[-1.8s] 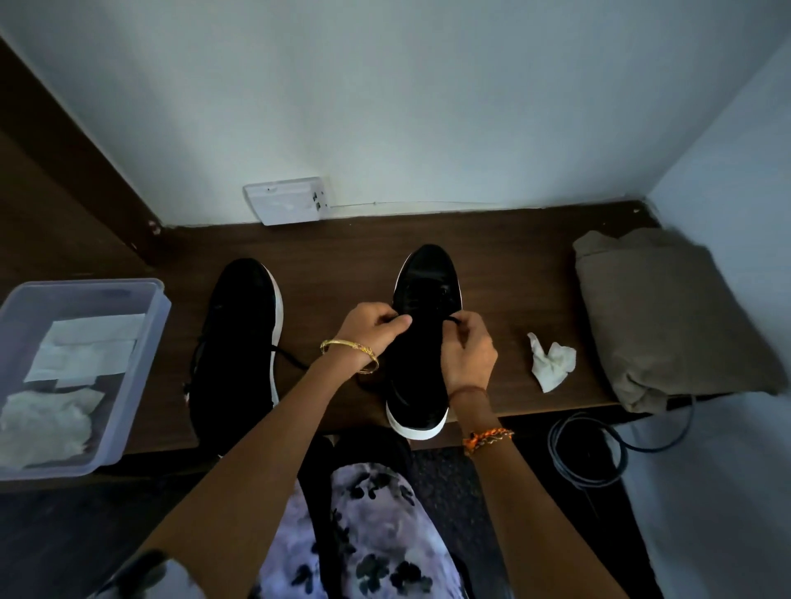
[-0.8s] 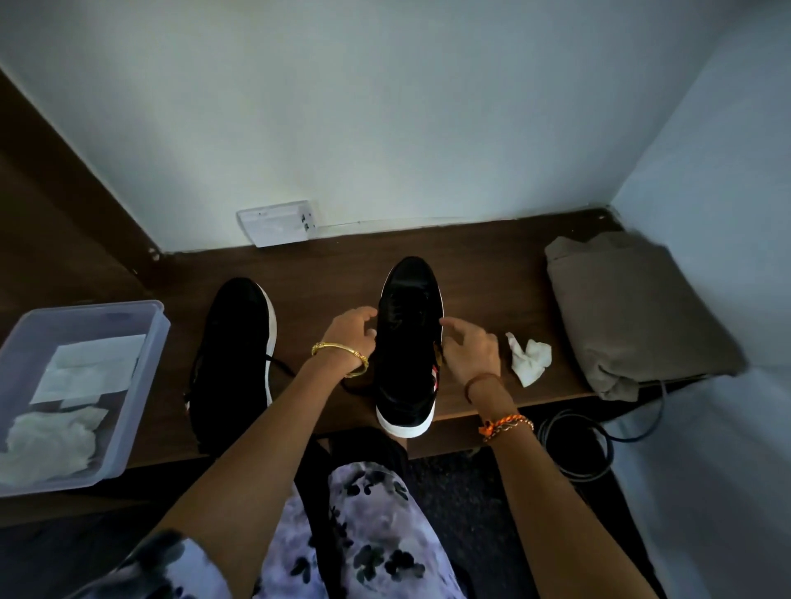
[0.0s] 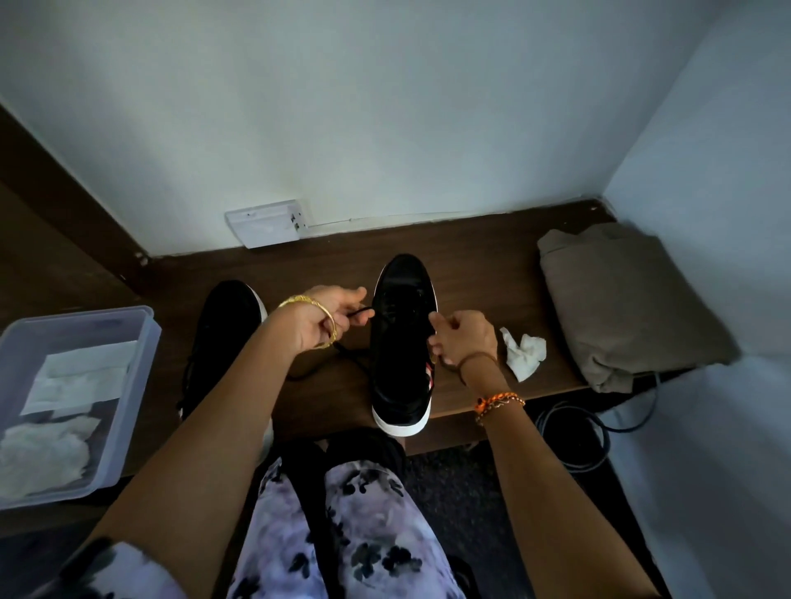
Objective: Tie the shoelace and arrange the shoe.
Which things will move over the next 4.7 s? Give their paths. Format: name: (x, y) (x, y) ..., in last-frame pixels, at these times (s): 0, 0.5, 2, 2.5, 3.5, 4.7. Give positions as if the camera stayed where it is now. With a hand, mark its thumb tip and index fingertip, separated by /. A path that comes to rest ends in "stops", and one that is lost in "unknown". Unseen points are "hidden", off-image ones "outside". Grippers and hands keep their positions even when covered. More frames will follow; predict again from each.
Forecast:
black sneaker with white sole: (402, 345) (387, 359) (391, 348) stops
left hand: (366, 291)/(367, 314) (396, 276)/(394, 315) (402, 300)/(398, 314) (401, 288)/(395, 292) (331, 302)/(333, 307) (344, 325)/(351, 320)
right hand: (430, 314)/(428, 336) (376, 329)/(377, 297) (418, 269)/(402, 290) (411, 292)/(412, 300) (466, 325)/(472, 320) (444, 339)/(437, 338)

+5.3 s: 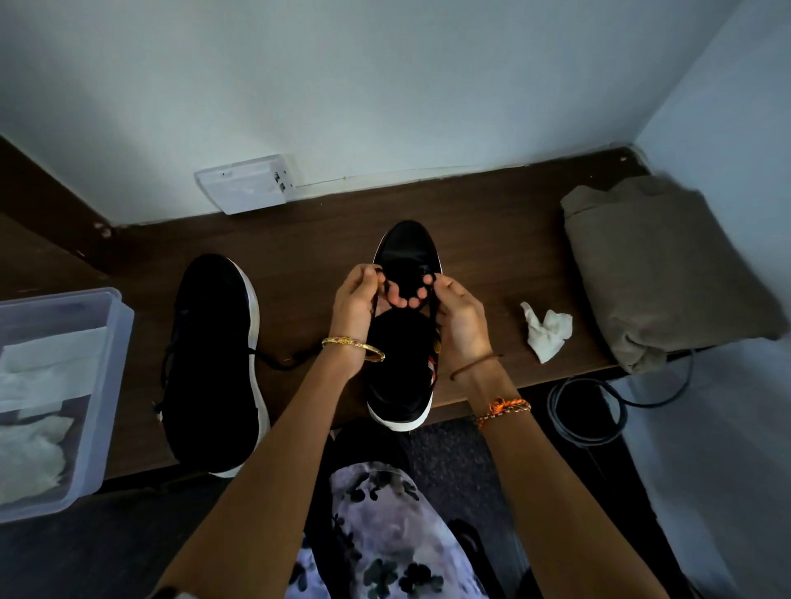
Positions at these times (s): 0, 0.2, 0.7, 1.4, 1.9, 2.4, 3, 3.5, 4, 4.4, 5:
black sneaker with white sole: (403, 326) (403, 325) (404, 327) (404, 326) (402, 326) (401, 327) (402, 325) (402, 323) (400, 325) (399, 325) (389, 341)
black sneaker with white sole: (213, 364) (213, 364) (213, 364) (213, 364) (213, 364) (213, 364) (213, 364) (213, 364) (213, 364) (213, 364) (195, 372)
left hand: (375, 270)/(391, 279) (385, 286)/(404, 287) (398, 306)/(400, 290) (402, 307)/(395, 299) (390, 300)/(386, 294) (392, 295)/(397, 286) (391, 295)/(393, 287) (379, 281)/(384, 277) (393, 298)/(403, 299) (381, 319)/(387, 327) (264, 393)/(211, 360)
right hand: (429, 286)/(419, 279) (418, 293)/(408, 274) (406, 300)/(403, 288) (411, 302)/(402, 291) (405, 301)/(395, 295) (405, 315)/(402, 306) (404, 300)/(407, 283) (425, 291)/(428, 291) (413, 308)/(409, 307) (422, 322)/(416, 321) (337, 406)/(368, 364)

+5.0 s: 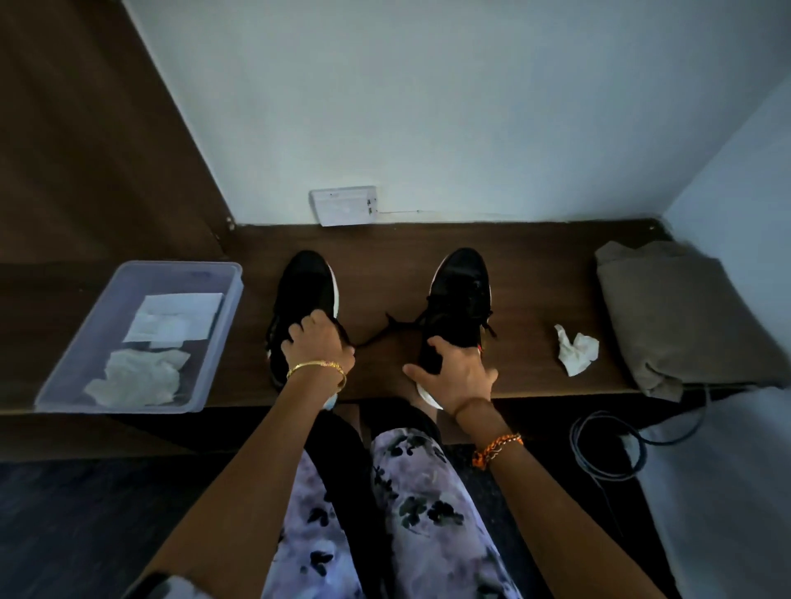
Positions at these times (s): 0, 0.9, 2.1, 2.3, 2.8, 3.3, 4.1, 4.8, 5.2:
black sneaker with white sole: (454, 324) (396, 305) (396, 298) (396, 297) (389, 414) (412, 551) (411, 537) (396, 396) (397, 382)
black sneaker with white sole: (305, 324) (333, 305) (334, 301) (334, 300) (311, 417) (319, 560) (345, 538) (358, 394) (361, 381)
left hand: (350, 350)/(315, 319) (350, 365)/(351, 337) (342, 345)/(334, 346) (340, 344)/(332, 351) (324, 513)/(327, 510) outside outside/(344, 593) (365, 428)/(364, 419) (368, 425)/(361, 408)
right hand: (408, 365)/(432, 343) (382, 371)/(384, 355) (387, 366)/(374, 365) (385, 360)/(377, 364) (377, 530)/(368, 515) outside outside (390, 435)/(392, 432) (391, 419)/(394, 410)

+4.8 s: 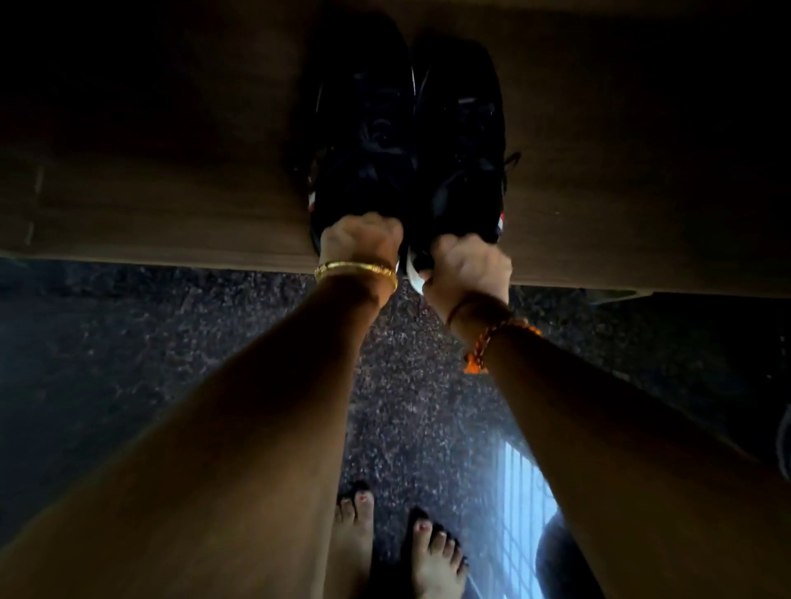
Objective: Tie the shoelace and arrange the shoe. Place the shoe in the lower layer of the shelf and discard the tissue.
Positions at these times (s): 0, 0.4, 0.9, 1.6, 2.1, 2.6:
black sneaker with white sole: (457, 161) (462, 125) (473, 188) stops
black sneaker with white sole: (361, 142) (369, 113) (392, 186) stops
left hand: (375, 231)/(373, 214) (381, 228)/(366, 188) (480, 309)/(494, 237) unknown
right hand: (433, 251)/(437, 247) (438, 217)/(444, 200) (576, 302)/(572, 231) unknown

